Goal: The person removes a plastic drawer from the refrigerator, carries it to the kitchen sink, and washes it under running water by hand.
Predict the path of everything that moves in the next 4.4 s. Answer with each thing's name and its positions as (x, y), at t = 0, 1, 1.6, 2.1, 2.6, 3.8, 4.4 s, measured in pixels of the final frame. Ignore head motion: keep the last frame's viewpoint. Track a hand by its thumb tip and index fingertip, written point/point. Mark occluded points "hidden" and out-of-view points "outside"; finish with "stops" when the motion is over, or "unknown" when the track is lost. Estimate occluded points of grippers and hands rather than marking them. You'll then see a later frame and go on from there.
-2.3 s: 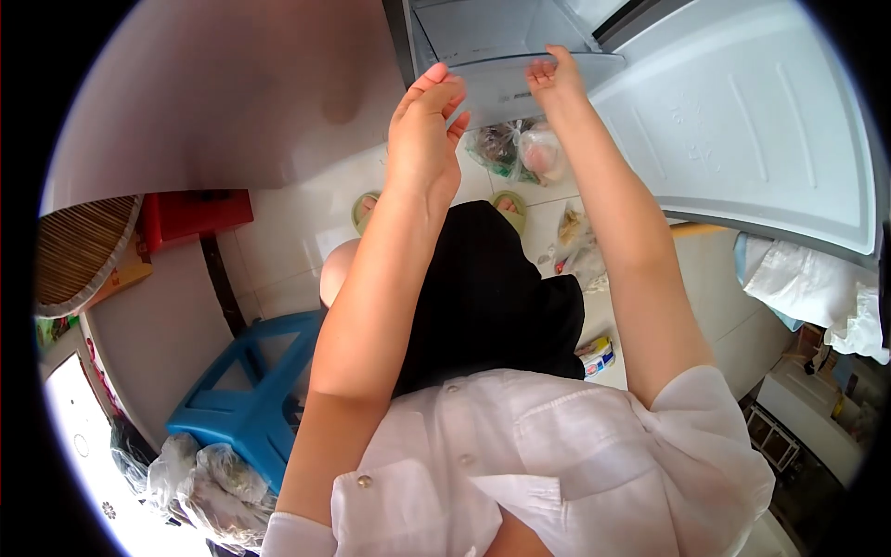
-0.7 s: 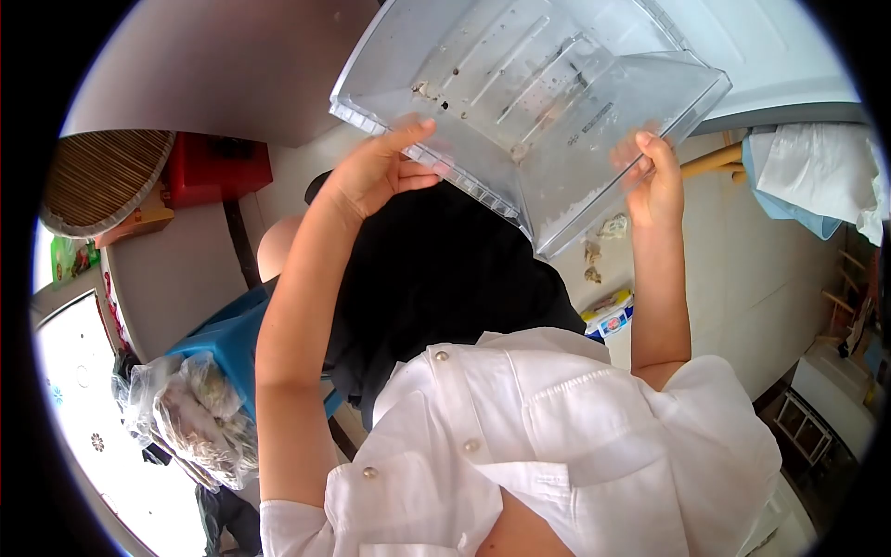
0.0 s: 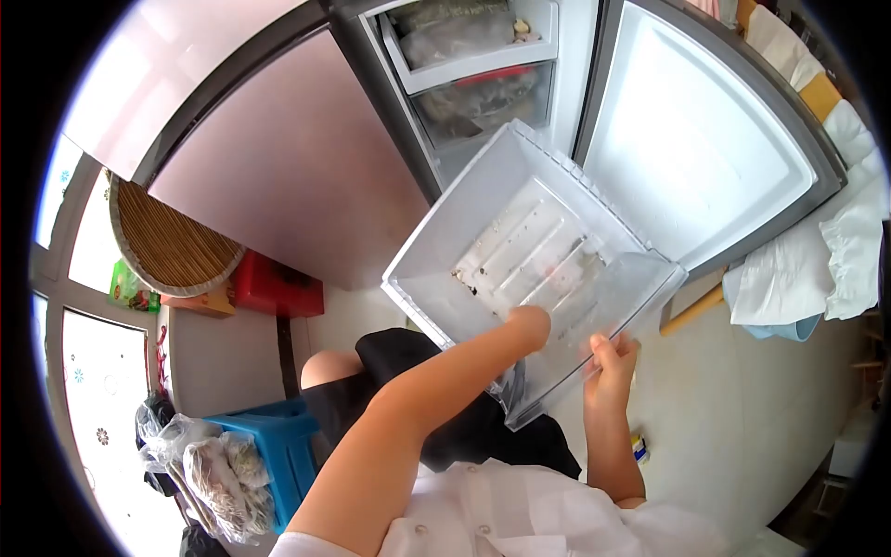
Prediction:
clear plastic fridge drawer: (532, 267) (563, 271) (549, 272) (491, 270) (405, 305) (136, 344) (130, 351)
bunch of plastic food bags: hidden hidden hidden hidden hidden (543, 267) (548, 286)
left hand: (532, 343)/(531, 334) (513, 37)/(509, 36) (483, 200)/(465, 206) (411, 265)/(404, 260) (262, 293)/(265, 283) (107, 399)/(96, 394) (99, 427)/(87, 416)
right hand: (597, 335)/(608, 341) (610, 316)/(622, 326) (604, 308)/(614, 317) (574, 294)/(587, 299) (510, 303)/(538, 306) (543, 293)/(539, 296) (562, 330)/(557, 337)

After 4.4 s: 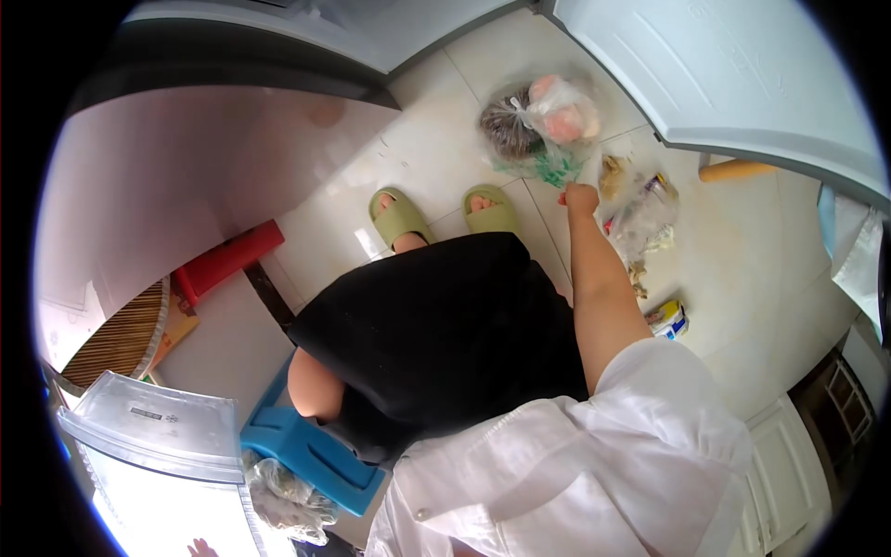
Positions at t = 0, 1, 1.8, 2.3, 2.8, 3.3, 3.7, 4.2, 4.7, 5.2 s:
clear plastic fridge drawer: (160, 473) (179, 507) (166, 502) (183, 516) (190, 514) (212, 529) (229, 535) (240, 549) outside (582, 479)
refrigerator door with white lining: (738, 77) (738, 77) (635, 29) outside outside outside outside hidden hidden outside
bunch of plastic food bags: (540, 125) (587, 232) (604, 263) stops
left hand: outside/(188, 554) outside outside outside outside outside outside outside outside (293, 546)/(234, 522)
right hand: (571, 184)/(565, 193) (615, 286)/(611, 293) (726, 203)/(779, 199) (802, 181)/(845, 192) (749, 277)/(802, 240) (304, 246)/(347, 196) (163, 166)/(167, 74) (141, 276)/(125, 158) outside (711, 534)/(722, 525)

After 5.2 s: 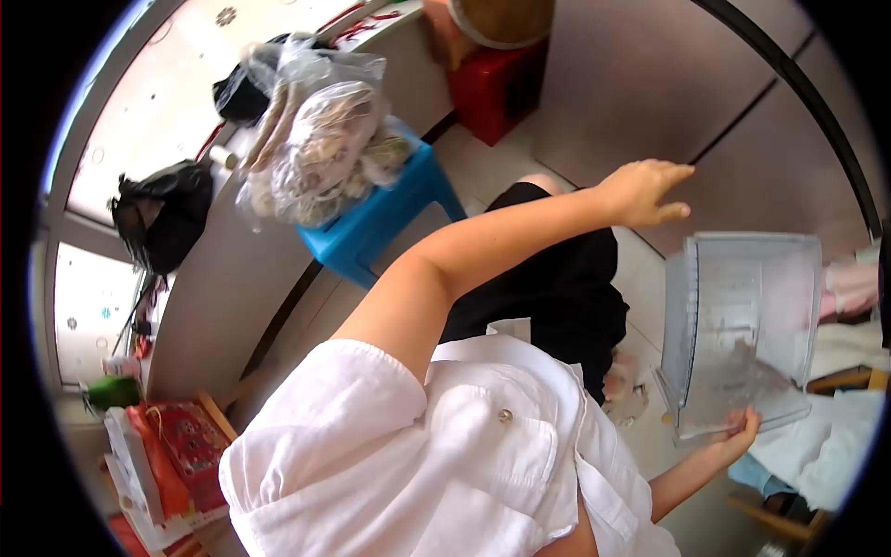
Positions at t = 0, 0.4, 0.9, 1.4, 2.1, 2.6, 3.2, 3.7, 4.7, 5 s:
clear plastic fridge drawer: (738, 331) (712, 346) (715, 340) (722, 332) (727, 382) outside hidden hidden hidden hidden
left hand: (686, 211)/(689, 168) (587, 193)/(600, 161) (622, 203)/(644, 173) (653, 214)/(657, 199) (696, 213)/(703, 210) (747, 117)/(760, 121) (782, 188)/(789, 189) unknown
right hand: (754, 408)/(752, 416) (735, 397)/(737, 396) (736, 381)/(739, 388) (731, 370)/(732, 380) (722, 420)/(715, 434) outside unknown

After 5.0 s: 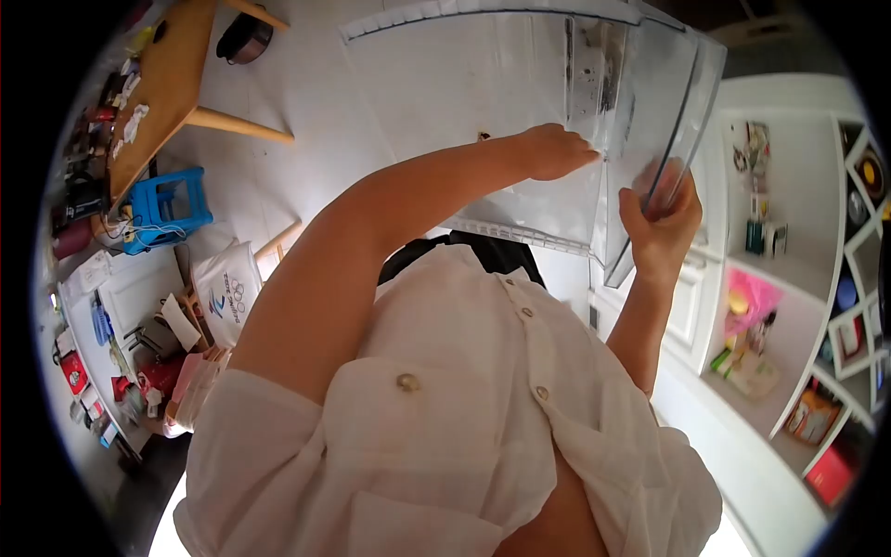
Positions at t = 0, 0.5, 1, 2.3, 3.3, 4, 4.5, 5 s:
clear plastic fridge drawer: (536, 118) outside outside outside (794, 99) (784, 125) (760, 135) (766, 145)
left hand: (565, 157)/(578, 158) (604, 4)/(623, 12) outside outside (782, 68)/(779, 71) (791, 133)/(779, 130) (757, 138)/(754, 136) (762, 154)/(757, 152)
right hand: (626, 189)/(655, 187) outside outside outside (798, 104)/(793, 103) (785, 124)/(783, 121) (777, 134)/(775, 132) (780, 149)/(778, 146)

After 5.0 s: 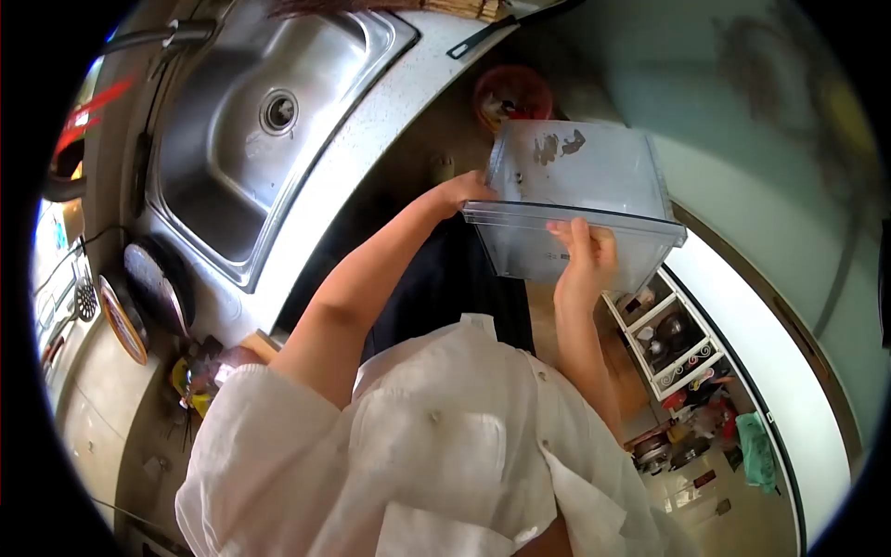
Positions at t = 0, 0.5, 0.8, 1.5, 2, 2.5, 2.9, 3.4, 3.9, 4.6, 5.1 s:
clear plastic fridge drawer: (574, 198) (575, 183) (563, 185) (566, 186) (576, 203) (593, 195) (611, 272) (394, 484) (203, 409) (148, 298) (142, 275)
left hand: (500, 204)/(499, 199) (497, 181)/(492, 178) (504, 170)/(497, 177) (502, 170)/(503, 172) (514, 181)/(509, 183) (522, 198)/(509, 184) (508, 299)/(498, 279) (362, 466)/(323, 437) (260, 435)/(225, 388) (181, 377)/(148, 362) (162, 364)/(136, 348)
right hand: (580, 223)/(580, 227) (580, 187)/(579, 193) (575, 176)/(572, 185) (585, 166)/(582, 177) (596, 193)/(591, 201) (602, 255)/(590, 257) (617, 365)/(606, 365) (512, 510)/(518, 498) (241, 450)/(262, 449) (182, 90)/(183, 92) (140, 105)/(142, 98)

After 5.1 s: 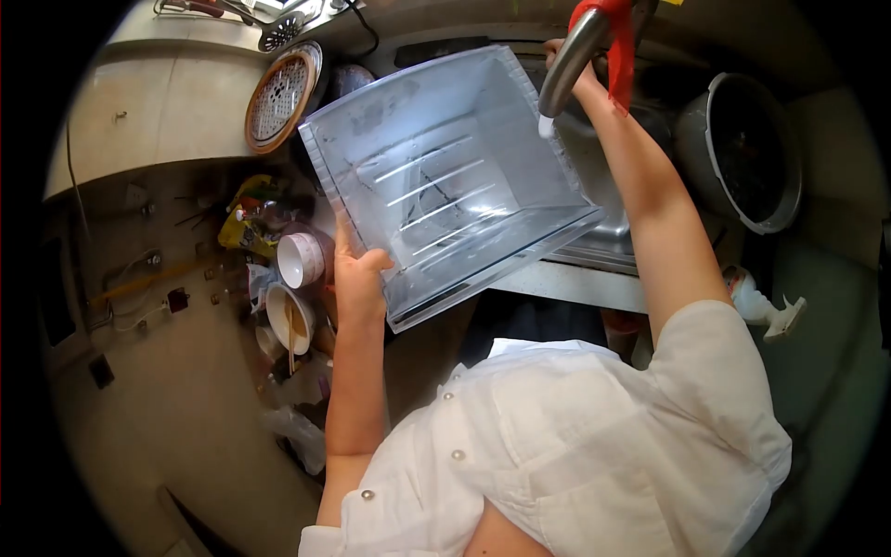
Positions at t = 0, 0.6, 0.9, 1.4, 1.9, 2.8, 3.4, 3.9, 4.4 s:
clear plastic fridge drawer: (445, 184) (489, 162) (510, 156) (527, 158) (525, 163) (518, 155) (518, 155) (518, 155) (528, 156)
left hand: (384, 258)/(351, 196) (424, 205)/(406, 149) (440, 183)/(415, 150) (427, 242)/(417, 219) (486, 204)/(484, 189) (536, 153)/(547, 161) (537, 144)/(547, 146) (529, 133)/(546, 139) (460, 165)/(447, 141)
right hand: (541, 51)/(543, 46) (568, 182)/(563, 172) (585, 194)/(583, 180) (585, 200)/(587, 194) (578, 195)/(589, 183) (530, 159)/(525, 171) (538, 140)/(534, 137) (541, 86)/(532, 64) (560, 86)/(543, 66)

